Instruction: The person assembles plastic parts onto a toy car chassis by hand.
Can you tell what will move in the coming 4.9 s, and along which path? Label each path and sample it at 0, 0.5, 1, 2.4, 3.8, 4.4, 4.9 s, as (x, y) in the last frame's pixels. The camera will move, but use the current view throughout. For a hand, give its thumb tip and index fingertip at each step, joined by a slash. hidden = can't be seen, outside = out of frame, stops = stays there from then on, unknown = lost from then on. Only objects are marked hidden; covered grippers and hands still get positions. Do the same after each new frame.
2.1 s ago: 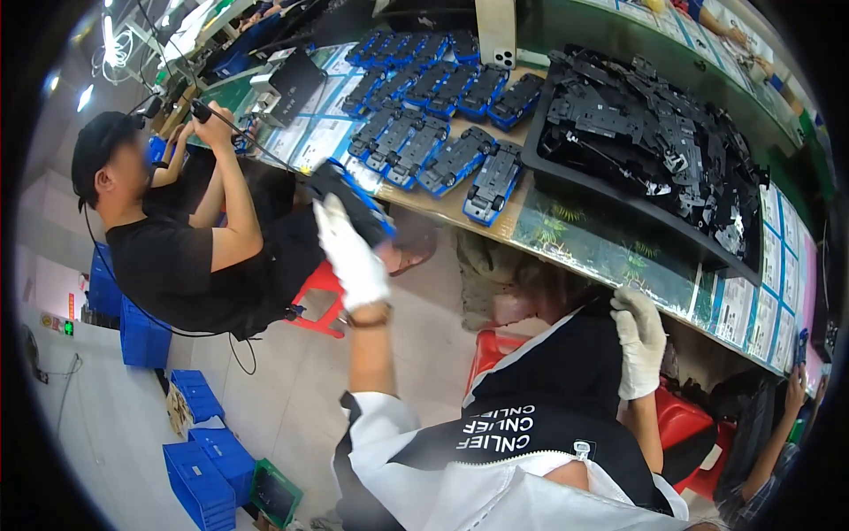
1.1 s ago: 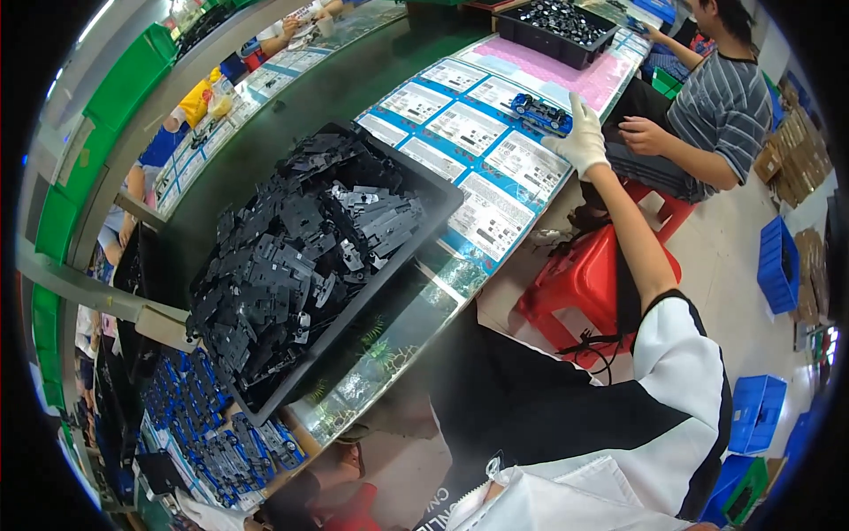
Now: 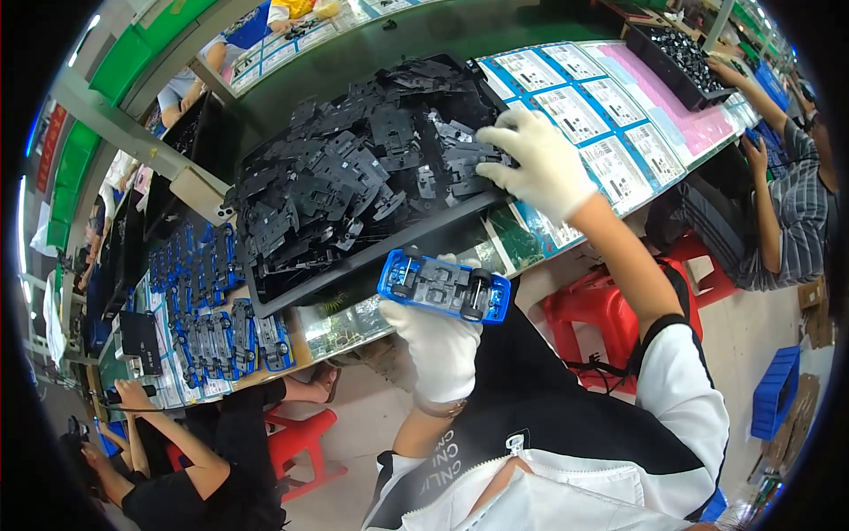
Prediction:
blue toy car: (444, 285) (417, 300) (435, 295) (447, 297) (360, 338) (354, 361) (322, 386)
black plastic chassis plate: hidden (477, 126) (527, 132) hidden (429, 309) (410, 320) (387, 336)
left hand: (367, 311)/(413, 261) (367, 310)/(414, 263) (375, 306)/(422, 263) (398, 296)/(450, 260) (407, 299)/(409, 274) (386, 316)/(394, 301) (383, 331)/(365, 324)
right hand: (483, 176)/(483, 148) (490, 130)/(486, 121) (546, 114)/(534, 111) (557, 248)/(551, 211) (476, 320)/(478, 272) (449, 346)/(446, 297) (430, 353)/(423, 307)

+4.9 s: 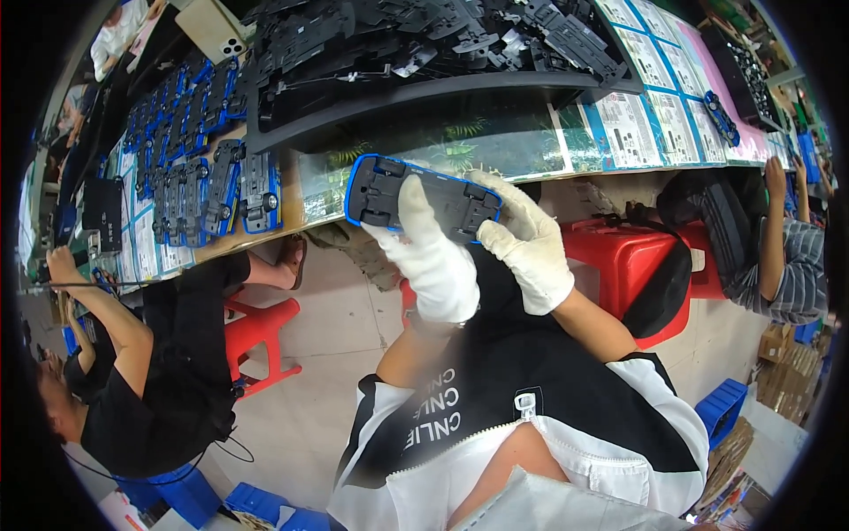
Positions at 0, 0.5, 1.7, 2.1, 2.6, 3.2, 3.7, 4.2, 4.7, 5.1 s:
blue toy car: (423, 198) (286, 260) hidden hidden hidden hidden hidden hidden hidden hidden
blue toy car: (720, 118) (720, 118) (720, 116) (714, 130) (692, 133) (622, 159) (645, 158) (616, 136) (631, 122) (639, 133)
black plastic chassis plate: (427, 199) (278, 262) hidden hidden hidden hidden hidden hidden hidden hidden
black plastic chassis plate: hidden hidden hidden hidden hidden (660, 107) (632, 101) (554, 152) (518, 173) (519, 183)
left hand: (428, 189)/(398, 180) (296, 262)/(257, 240) (136, 247)/(135, 231) (495, 176)/(500, 153) (513, 167)/(544, 145) (447, 180)/(489, 160) (463, 174)/(517, 157) (472, 163)/(523, 141) (514, 168)/(515, 149) (496, 170)/(503, 154)
right hand: (479, 231)/(477, 176) (470, 250)/(464, 198) (710, 136)/(743, 120) (705, 153)/(728, 131) (592, 193)/(613, 107) (677, 84)/(673, 83) (626, 111)/(637, 99) (575, 208)/(579, 166) (540, 215)/(545, 170) (551, 218)/(565, 172)

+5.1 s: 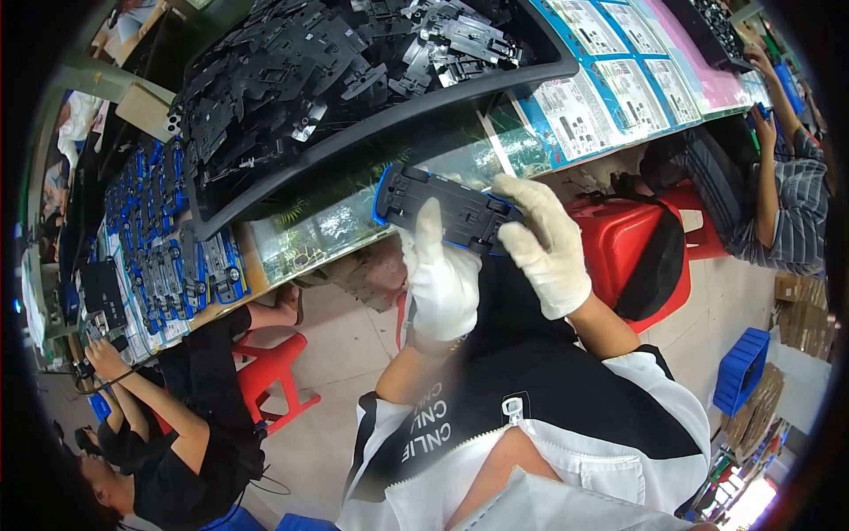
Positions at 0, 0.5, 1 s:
blue toy car: (447, 210) (442, 217) (432, 226)
black plastic chassis plate: (450, 210) (447, 218) (433, 226)
left hand: (418, 206)/(431, 181) (422, 205)/(432, 186) (419, 214)/(421, 195)
right hand: (491, 240)/(502, 184) (471, 252)/(494, 192) (494, 230)/(480, 203)

